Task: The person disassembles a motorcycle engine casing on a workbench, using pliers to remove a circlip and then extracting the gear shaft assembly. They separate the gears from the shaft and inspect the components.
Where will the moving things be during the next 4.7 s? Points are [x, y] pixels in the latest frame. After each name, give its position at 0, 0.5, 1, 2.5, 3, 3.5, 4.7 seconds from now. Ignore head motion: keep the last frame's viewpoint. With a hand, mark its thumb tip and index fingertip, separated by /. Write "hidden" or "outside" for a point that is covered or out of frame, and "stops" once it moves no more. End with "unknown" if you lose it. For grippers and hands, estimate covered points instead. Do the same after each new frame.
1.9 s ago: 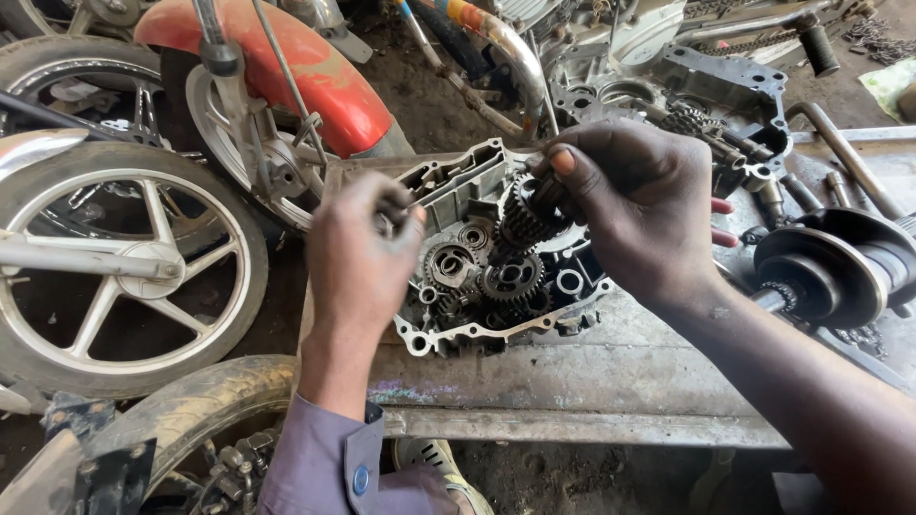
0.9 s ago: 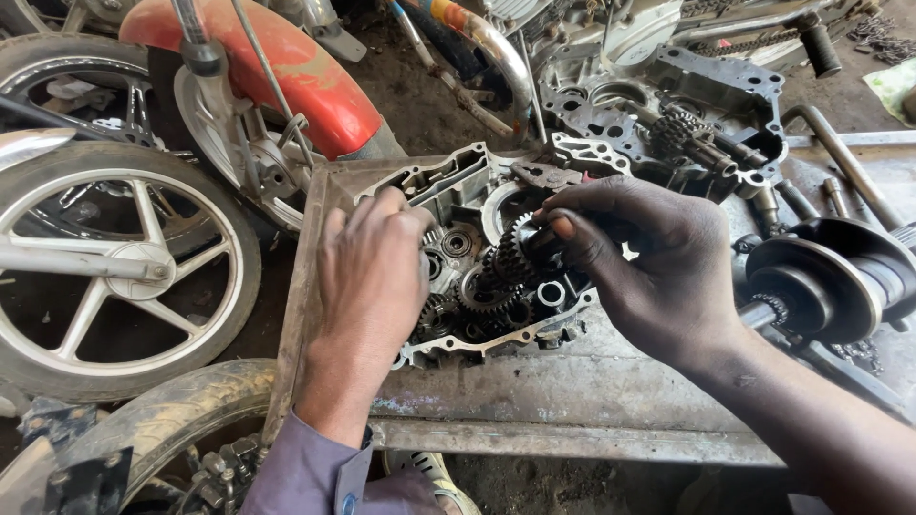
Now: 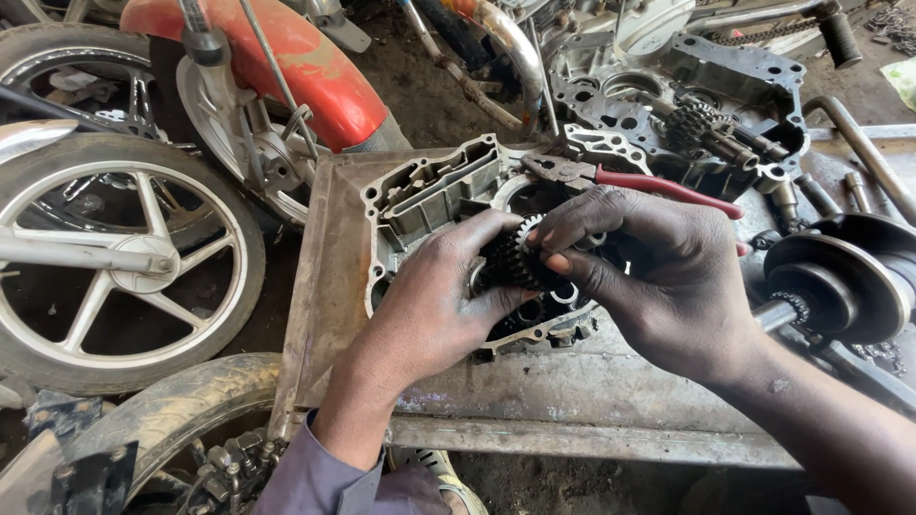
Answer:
long splined shaft with gear cluster: [521, 255] [368, 158] [375, 158] [369, 157] [383, 163] [377, 160] [419, 178]
short gear cluster with large flat gear: [506, 289] [506, 289] [483, 285] [439, 236] [442, 232] [445, 238] [441, 206]
left hand: [544, 289]/[536, 235] [401, 184]/[382, 163] [404, 181]/[388, 163] [396, 180]/[382, 170] [409, 184]/[394, 175] [404, 183]/[388, 174] [434, 200]/[421, 191]
right hand: [545, 259]/[547, 258] [499, 298]/[480, 290] [517, 313]/[512, 265] [474, 246]/[477, 219] [485, 310]/[494, 290] [509, 231]/[496, 217] [499, 279]/[497, 285]

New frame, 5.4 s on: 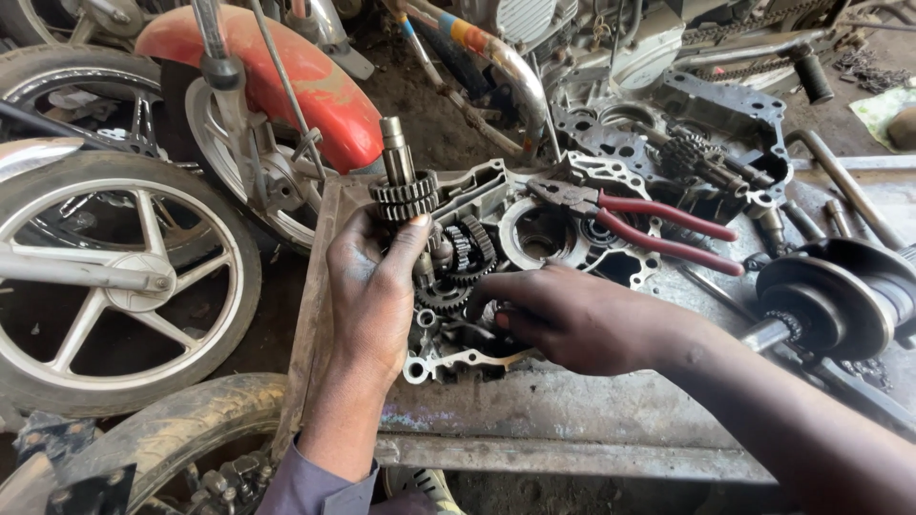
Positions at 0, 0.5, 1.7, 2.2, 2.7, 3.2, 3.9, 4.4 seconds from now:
long splined shaft with gear cluster: [405, 197] [502, 239] [553, 266] [518, 272] [526, 297] [526, 299] [528, 285] [514, 267]
left hand: [428, 211]/[422, 206] [502, 273]/[505, 254] [550, 312]/[530, 253] [496, 290]/[500, 259] [483, 278]/[498, 274] [549, 347]/[538, 255] [538, 319]/[523, 260] [521, 298]/[495, 246]
right hand: [500, 325]/[482, 330] [571, 230]/[533, 202] [616, 199]/[595, 252] [542, 324]/[534, 220] [533, 353]/[543, 264] [554, 336]/[554, 271] [566, 339]/[565, 232] [584, 291]/[550, 213]

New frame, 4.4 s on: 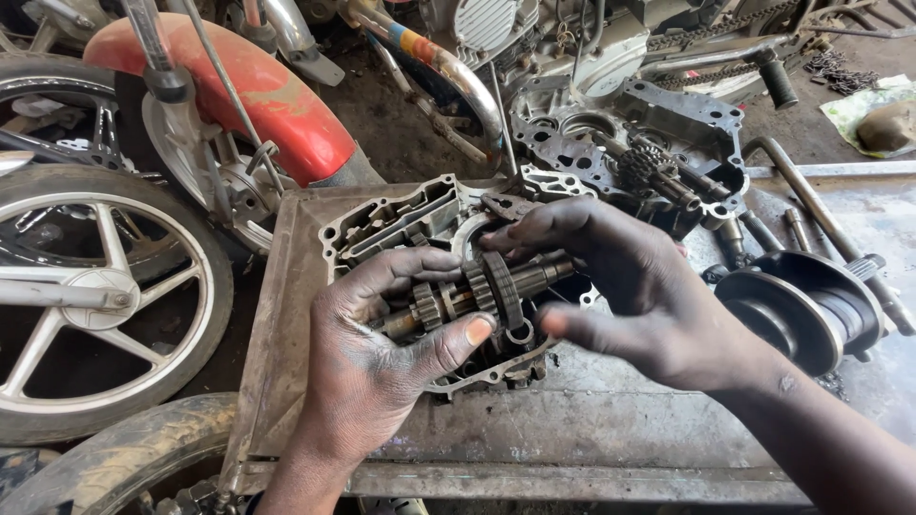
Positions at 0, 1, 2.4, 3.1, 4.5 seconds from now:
long splined shaft with gear cluster: [477, 293] [466, 284] [517, 314] [514, 318] [503, 322]
left hand: [486, 325]/[460, 270] [486, 317]/[454, 287] [518, 356]/[518, 329] [527, 357]/[502, 314] [536, 366]/[502, 299]
right hand: [545, 323]/[514, 236] [536, 279]/[518, 212] [576, 342]/[536, 276] [575, 343]/[530, 272] [571, 339]/[524, 269]

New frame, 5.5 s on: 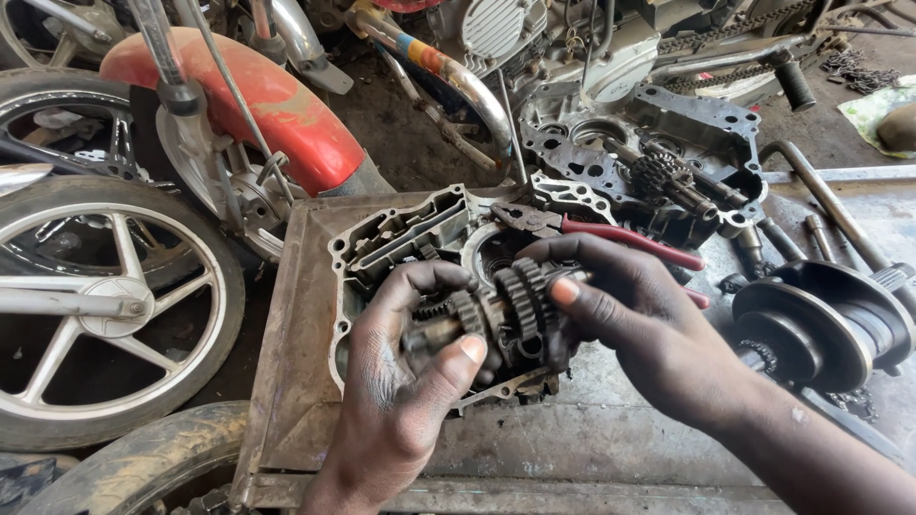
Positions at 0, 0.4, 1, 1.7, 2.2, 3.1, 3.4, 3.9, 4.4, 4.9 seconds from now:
long splined shaft with gear cluster: [501, 310] [507, 303] [509, 312] [528, 337] [521, 319] [513, 319] [512, 315] [508, 321] [487, 315] [494, 319]
left hand: [478, 343]/[472, 290] [499, 337]/[476, 278] [499, 353]/[468, 280] [553, 395]/[520, 305] [536, 355]/[502, 297] [519, 345]/[502, 308] [444, 302]/[481, 269] [492, 332]/[500, 241] [537, 332]/[503, 261] [514, 339]/[494, 266]
right hand: [551, 286]/[514, 262] [560, 278]/[521, 275] [556, 343]/[509, 264] [582, 367]/[521, 290] [540, 377]/[509, 276] [528, 376]/[489, 295] [521, 367]/[498, 288] [514, 378]/[505, 265] [558, 344]/[502, 286] [509, 360]/[498, 276]

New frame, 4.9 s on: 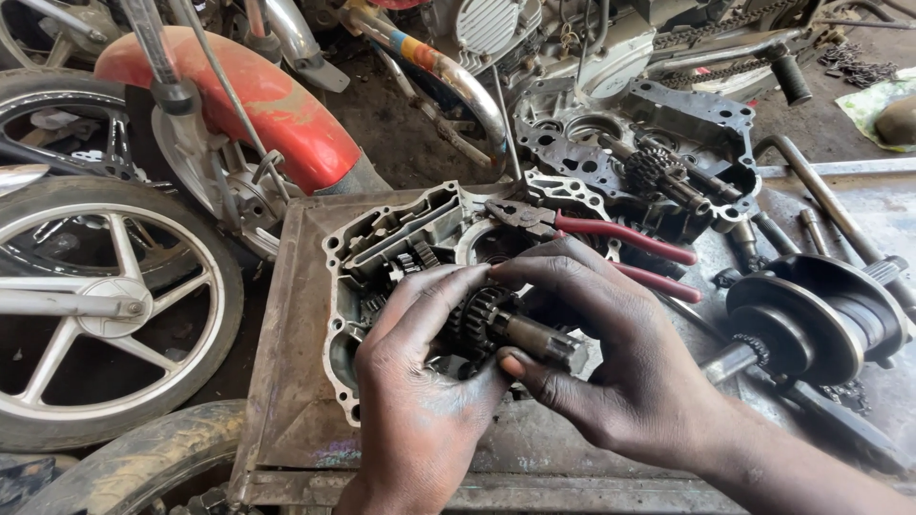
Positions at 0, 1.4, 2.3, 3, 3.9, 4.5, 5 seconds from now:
long splined shaft with gear cluster: [487, 319] [497, 309] [490, 327] [490, 330] [494, 329] [497, 323] [508, 321]
left hand: [508, 339]/[487, 266] [524, 345]/[498, 276] [503, 361]/[492, 289] [511, 368]/[493, 290] [529, 360]/[491, 291] [520, 360]/[497, 291] [517, 363]/[506, 278]
right hand: [501, 360]/[491, 276] [522, 349]/[530, 269] [498, 390]/[511, 277] [498, 387]/[511, 270] [508, 375]/[521, 256] [511, 381]/[540, 237] [507, 383]/[537, 238]

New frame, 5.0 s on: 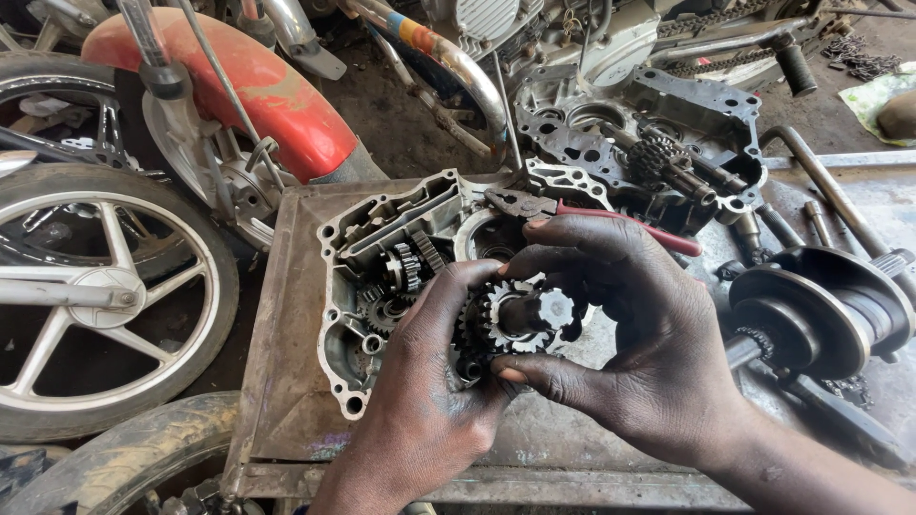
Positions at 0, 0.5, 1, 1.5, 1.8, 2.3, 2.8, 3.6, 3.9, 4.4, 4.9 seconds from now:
long splined shaft with gear cluster: [510, 316] [507, 320] [499, 314] [496, 312] [486, 306] [484, 302] [482, 305] [492, 318] stops
left hand: [518, 359]/[508, 272] [520, 361]/[528, 282] [539, 354]/[532, 301] [524, 333]/[532, 306] [512, 328]/[518, 315] [495, 320]/[487, 273] [480, 317]/[487, 269] [462, 332]/[480, 255] [471, 335]/[485, 252] [468, 330]/[488, 255] [469, 361]/[486, 241]
right hand: [508, 380]/[540, 231] [501, 384]/[534, 228] [506, 371]/[523, 223] [542, 338]/[523, 223] [548, 336]/[519, 217] [557, 322]/[516, 210] [554, 330]/[509, 221] [519, 343]/[507, 241] [521, 341]/[498, 230] [518, 339]/[510, 233] [515, 342]/[510, 233]

